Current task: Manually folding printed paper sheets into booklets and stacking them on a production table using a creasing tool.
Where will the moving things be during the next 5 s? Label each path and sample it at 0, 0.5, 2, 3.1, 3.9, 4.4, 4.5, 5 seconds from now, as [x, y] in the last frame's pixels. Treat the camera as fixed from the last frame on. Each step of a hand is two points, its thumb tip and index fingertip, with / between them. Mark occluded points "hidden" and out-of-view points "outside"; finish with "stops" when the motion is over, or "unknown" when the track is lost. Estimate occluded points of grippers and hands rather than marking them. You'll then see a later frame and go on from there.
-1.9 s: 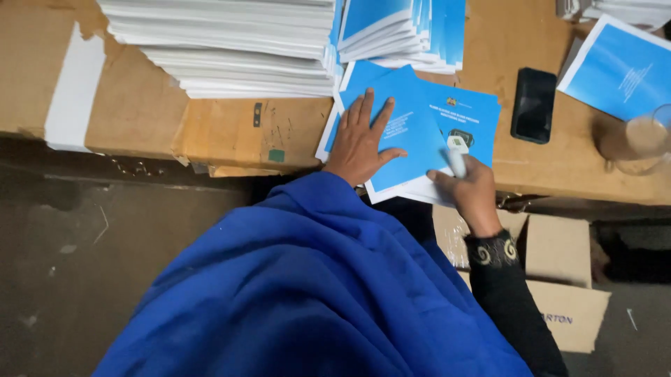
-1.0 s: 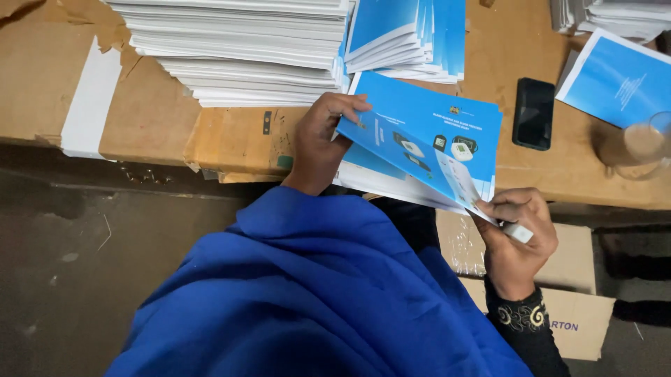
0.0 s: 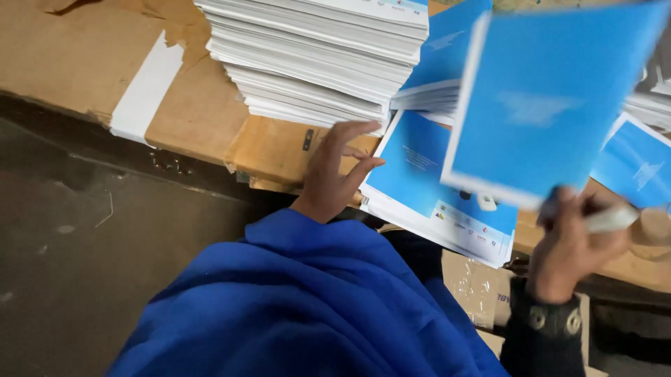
white creasing tool: [608, 220] [479, 76] [518, 251] [515, 253] [570, 273] [596, 249] [584, 251] [526, 257]
blue printed booklet sheets: [545, 105] [450, 52] [472, 97] stops
blue printed booklet sheets: [430, 183] [430, 183] [430, 183] [455, 186] [485, 206] [493, 202] [483, 204] [456, 179]
left hand: [382, 159]/[375, 126] [362, 172]/[362, 149] [384, 170]/[380, 149] [373, 166]/[385, 150] [430, 161]/[445, 166] [407, 155]/[421, 161] [395, 165]/[413, 172] [390, 173]/[397, 170]
right hand: [574, 184]/[578, 204] [470, 75]/[489, 66] [497, 250]/[507, 247] [496, 250]/[505, 249] [541, 278]/[552, 243] [568, 225]/[566, 229] [553, 220]/[560, 226] [507, 253]/[507, 235]

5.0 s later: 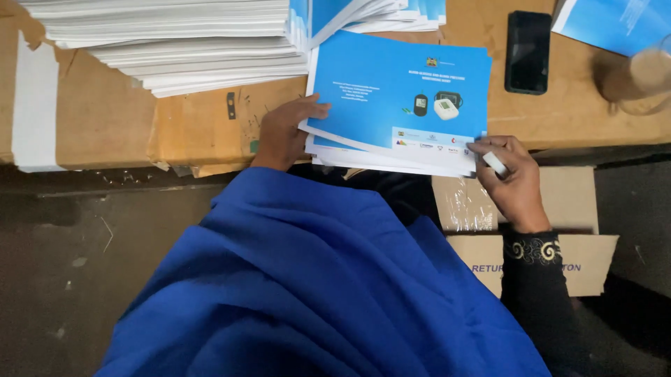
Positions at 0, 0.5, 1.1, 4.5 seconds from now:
left hand: [323, 119]/[327, 114] [295, 141]/[324, 120] [294, 145]/[325, 118] [169, 63]/[144, 53]
right hand: [475, 165]/[470, 146] [479, 178]/[478, 154] [494, 157]/[483, 142] [347, 72]/[348, 50]

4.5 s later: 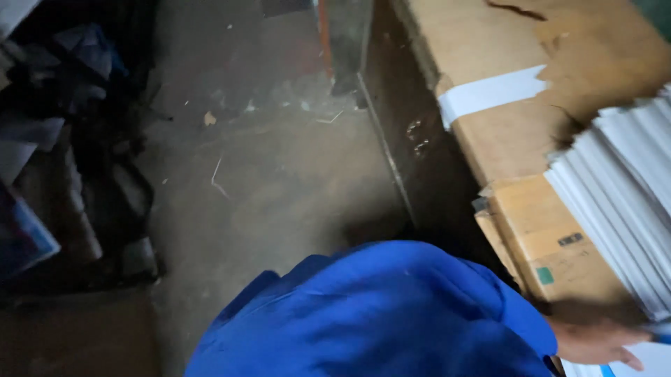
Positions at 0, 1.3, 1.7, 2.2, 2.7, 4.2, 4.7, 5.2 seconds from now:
left hand: [570, 164]/[569, 143] outside outside outside outside outside outside outside
right hand: [644, 331]/outside outside outside outside outside outside outside outside

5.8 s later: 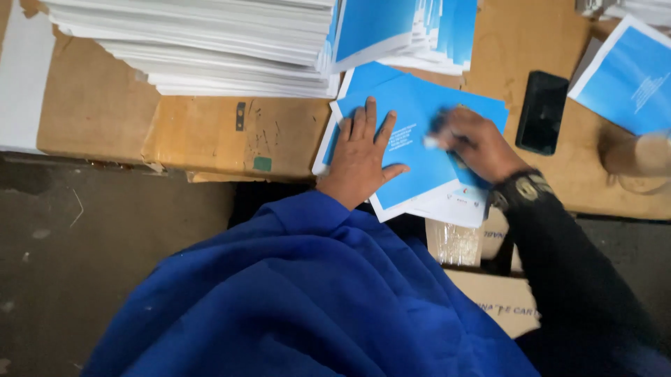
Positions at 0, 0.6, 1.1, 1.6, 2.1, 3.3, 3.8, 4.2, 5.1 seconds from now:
white creasing tool: [433, 141] [473, 161] [592, 175] [431, 12] [512, 217] [505, 230] [483, 240] [483, 243] [579, 206]
blue printed booklet sheets: [396, 145] [400, 149] [481, 78] outside [380, 9] stops
blue printed booklet sheets: [456, 105] [456, 105] [456, 105] [456, 105] [456, 105] [456, 105] [448, 145] [442, 145] [488, 167]
left hand: [410, 170]/[392, 112] [408, 174]/[391, 119] [357, 182]/[345, 141] [335, 200]/[341, 171] [402, 206]/[411, 182] [460, 191]/[460, 175] [515, 170]/[474, 166] [503, 168]/[471, 163] [384, 175]/[413, 156]
right hand: [433, 142]/[434, 140] [458, 165]/[465, 157] [527, 155]/[562, 166] [397, 18]/outside [487, 212]/[496, 203] [480, 218]/[483, 230] [470, 227]/[476, 231] [467, 227]/[476, 233] [559, 188]/[549, 181]

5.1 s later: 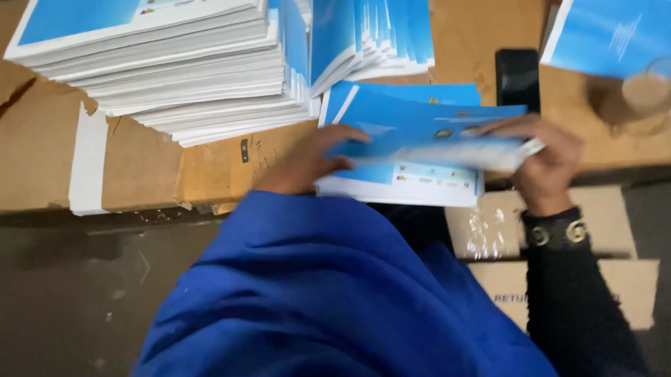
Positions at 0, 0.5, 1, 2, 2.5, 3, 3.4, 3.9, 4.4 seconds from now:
white creasing tool: [529, 148] [524, 128] [449, 175] [444, 207] [455, 226] [424, 237] [489, 196] [453, 112] [406, 111]
blue printed booklet sheets: [430, 131] [427, 109] [412, 98] [386, 176] [402, 183] [388, 212] [408, 196] [396, 145] [380, 151]
left hand: [350, 161]/[372, 139] [328, 113]/[315, 84] [353, 143]/[346, 150] [310, 146]/[324, 119] [367, 208]/[366, 188] [372, 194]/[354, 192] [337, 174]/[336, 165] [331, 122]/[333, 115] [359, 142]/[355, 126]
right hand: [506, 135]/[497, 132] [482, 128]/[504, 131] [428, 165]/[440, 148] [418, 185]/[416, 177] [430, 194]/[438, 189] [390, 220]/[400, 192] [436, 187]/[451, 185] [415, 126]/[431, 119] [383, 125]/[408, 107]

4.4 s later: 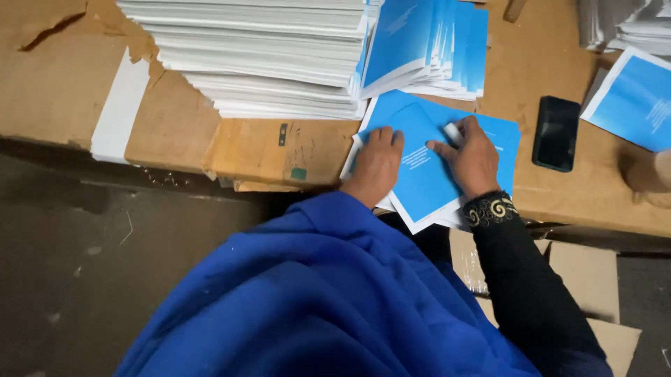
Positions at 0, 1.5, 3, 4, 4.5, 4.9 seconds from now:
white creasing tool: [453, 133] [467, 185] [439, 20] [534, 237] [500, 234] [497, 240]
blue printed booklet sheets: [414, 165] [412, 164] [400, 25] [404, 50] stops
blue printed booklet sheets: [488, 136] [488, 136] [488, 136] [488, 136] [445, 149] [444, 147]
left hand: [399, 152]/[400, 137] [423, 175]/[413, 132] [371, 185]/[376, 164] [473, 173]/[478, 168] [510, 172]/[483, 150] [515, 170]/[480, 146]
right hand: [427, 142]/[455, 130] [478, 180]/[470, 181] [419, 30]/[444, 18] [498, 223]/[509, 227] [484, 229]/[484, 223] [484, 233]/[485, 229]

